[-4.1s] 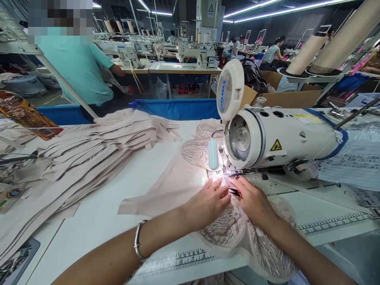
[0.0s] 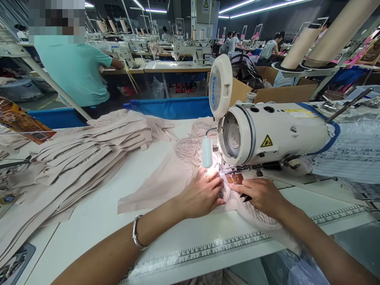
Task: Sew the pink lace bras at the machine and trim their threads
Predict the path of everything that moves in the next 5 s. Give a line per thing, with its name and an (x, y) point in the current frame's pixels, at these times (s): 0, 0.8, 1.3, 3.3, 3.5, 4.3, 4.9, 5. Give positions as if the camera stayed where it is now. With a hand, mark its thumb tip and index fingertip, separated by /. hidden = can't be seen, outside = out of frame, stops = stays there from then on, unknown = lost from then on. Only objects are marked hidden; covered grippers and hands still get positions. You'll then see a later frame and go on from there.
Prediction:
pink lace bra: (230, 198) (229, 190) stops
pink lace bra: (195, 141) (195, 141) (182, 140) outside outside hidden hidden hidden
black thread snips: (246, 198) (240, 186) (234, 227) hidden outside outside outside outside
left hand: (226, 199)/(220, 190) (223, 193)/(221, 182) (177, 128)/(173, 130) unknown
right hand: (253, 189)/(230, 187) (246, 184)/(227, 177) (228, 218)/(219, 220) outside outside outside outside outside

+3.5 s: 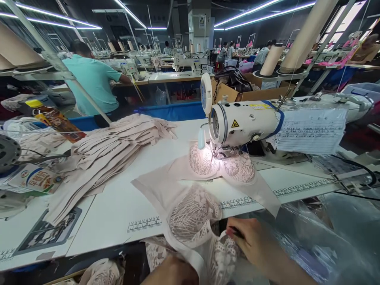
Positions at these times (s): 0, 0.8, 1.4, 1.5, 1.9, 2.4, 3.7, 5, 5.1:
pink lace bra: (205, 237) outside outside outside outside outside outside outside outside
black thread snips: (234, 232) (252, 260) (248, 225) (247, 224) (246, 224) (247, 224) (245, 230) (259, 231) (259, 231)
left hand: (199, 279)/outside outside (184, 230)/(178, 242) (184, 230)/(178, 243) (183, 232)/(173, 246) (183, 232)/(174, 245) (185, 228)/(176, 240) (188, 235)/(174, 247) (188, 235)/(174, 246)
right hand: (227, 231)/(235, 241) (241, 257)/(249, 274) (239, 229)/(251, 242) (239, 229)/(251, 243) (238, 229)/(251, 243) (237, 229)/(250, 243) (233, 238)/(243, 247) (246, 232)/(257, 246) (246, 233)/(259, 246)

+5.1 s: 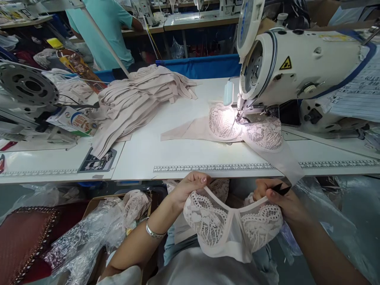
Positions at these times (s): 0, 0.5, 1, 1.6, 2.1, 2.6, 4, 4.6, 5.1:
pink lace bra: (232, 227) (230, 226) (262, 221) (241, 202) (234, 204) (234, 201) (253, 210) stops
black thread snips: (280, 189) (267, 195) (314, 210) (303, 209) (296, 209) (286, 197) (293, 200) (300, 195) (307, 194)
left hand: (208, 179)/(192, 187) (216, 180)/(200, 189) (250, 198)/(249, 191) (236, 198)/(233, 200) (222, 188)/(217, 186) (217, 183)/(211, 184) (252, 197)/(247, 204) (252, 198)/(240, 198) (266, 194)/(257, 203)
right hand: (266, 188)/(274, 202) (255, 205)/(243, 201) (284, 212)/(291, 227) (265, 194)/(249, 191) (275, 205)/(273, 210) (268, 189)/(267, 187) (267, 201)/(268, 200) (276, 189)/(285, 197) (281, 184)/(274, 195)

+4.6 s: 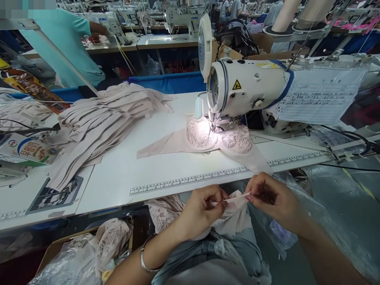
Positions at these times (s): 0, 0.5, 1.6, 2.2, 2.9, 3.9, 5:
pink lace bra: (230, 215) (233, 216) (231, 215) (230, 215) (232, 210) (224, 206) (218, 206)
black thread snips: (267, 194) (271, 192) (262, 192) (251, 194) (288, 203) (308, 191) (294, 185)
left hand: (229, 204)/(219, 207) (241, 198)/(236, 208) (245, 196)/(237, 204) (242, 197)/(237, 203) (221, 203)/(219, 204) (202, 199)/(199, 199) (195, 198)/(190, 194)
right hand: (248, 192)/(256, 197) (251, 187)/(248, 197) (252, 188)/(247, 196) (238, 192)/(238, 198) (262, 191)/(258, 197) (280, 183)/(281, 186) (266, 187)/(267, 188)

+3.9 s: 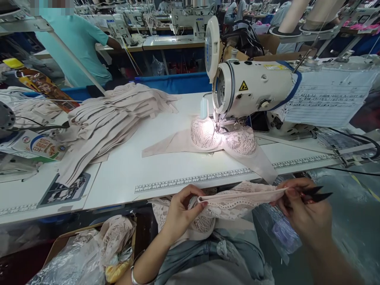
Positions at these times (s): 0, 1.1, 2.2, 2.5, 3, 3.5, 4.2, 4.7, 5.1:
pink lace bra: (229, 207) (222, 207) (243, 221) (243, 221) (241, 220) (242, 219) (304, 246) hidden hidden
black thread snips: (315, 195) (300, 188) (267, 208) (269, 204) (253, 201) (266, 197) (367, 264) (267, 215) (239, 201)
left hand: (206, 199)/(203, 198) (200, 198)/(194, 194) (256, 211)/(249, 216) (253, 208)/(248, 212) (254, 204)/(249, 208) (251, 202)/(248, 206) (253, 226)/(259, 190) outside unknown
right hand: (286, 185)/(287, 189) (271, 189)/(272, 190) (247, 204)/(252, 212) (250, 198)/(251, 208) (250, 199)/(246, 204) (254, 191)/(250, 197) (345, 283)/(318, 269) unknown

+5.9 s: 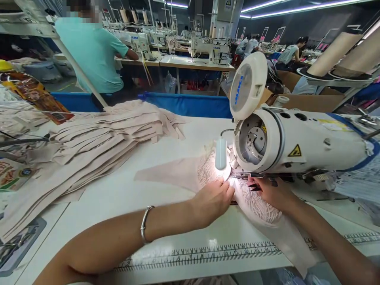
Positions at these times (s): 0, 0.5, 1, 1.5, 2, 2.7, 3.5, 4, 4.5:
pink lace bra: (237, 192) (236, 194) (229, 192) (228, 190) (229, 191) (235, 193) (226, 195) (231, 201) (223, 198)
black thread snips: (255, 187) (251, 197) (246, 198) (247, 198) (248, 190) (247, 194) (243, 194) (250, 199) (248, 199)
left hand: (221, 194)/(223, 200) (219, 193)/(226, 188) (219, 180)/(221, 184) (216, 177)/(224, 181) (216, 178)/(223, 180) (230, 200)/(232, 185) (215, 177)/(226, 178) (227, 198)/(229, 204) unknown
right hand: (258, 185)/(246, 179) (258, 195)/(234, 179) (255, 197)/(232, 181) (252, 196)/(234, 184) (245, 189)/(243, 190) (256, 192)/(233, 181) (251, 192)/(232, 181) (252, 191)/(237, 191) (255, 190)/(235, 188)

